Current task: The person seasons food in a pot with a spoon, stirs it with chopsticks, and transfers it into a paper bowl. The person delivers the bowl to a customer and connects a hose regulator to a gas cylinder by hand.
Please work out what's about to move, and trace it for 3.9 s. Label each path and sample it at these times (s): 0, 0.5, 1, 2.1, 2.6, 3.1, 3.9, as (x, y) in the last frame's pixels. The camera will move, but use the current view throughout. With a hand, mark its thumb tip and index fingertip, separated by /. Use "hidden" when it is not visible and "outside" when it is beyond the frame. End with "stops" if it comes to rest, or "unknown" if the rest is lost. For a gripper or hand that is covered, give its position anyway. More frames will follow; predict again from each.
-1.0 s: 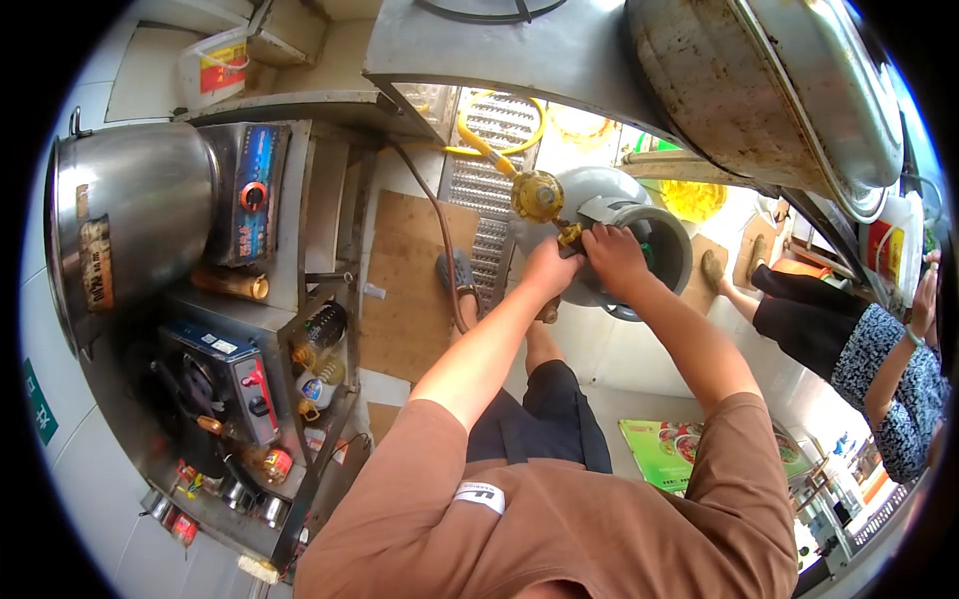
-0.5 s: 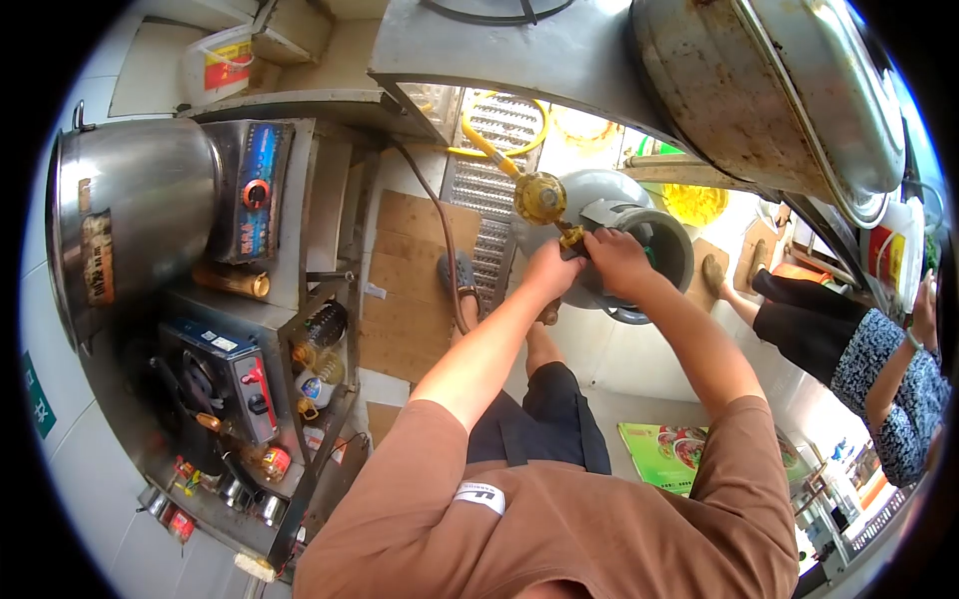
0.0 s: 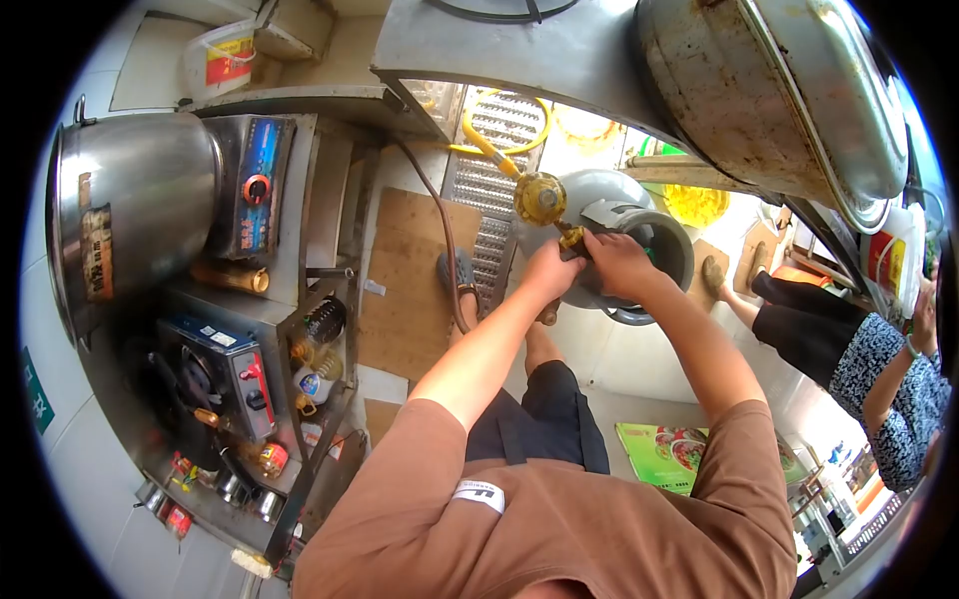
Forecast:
brass gas regulator with hoses: (544, 204) (545, 205) (543, 205) (541, 205) (488, 207) (432, 245) (402, 233)
left hand: (578, 261)/(564, 250) (576, 260)/(562, 251) (581, 260)/(566, 252) (580, 258)/(565, 250) (527, 266)/(519, 259) (432, 295)/(426, 290) (414, 262)/(406, 260)
right hand: (597, 264)/(588, 231) (595, 256)/(591, 242) (598, 262)/(594, 246) (599, 266)/(590, 237) (606, 280)/(602, 244) (596, 316)/(598, 293) (599, 307)/(597, 295)

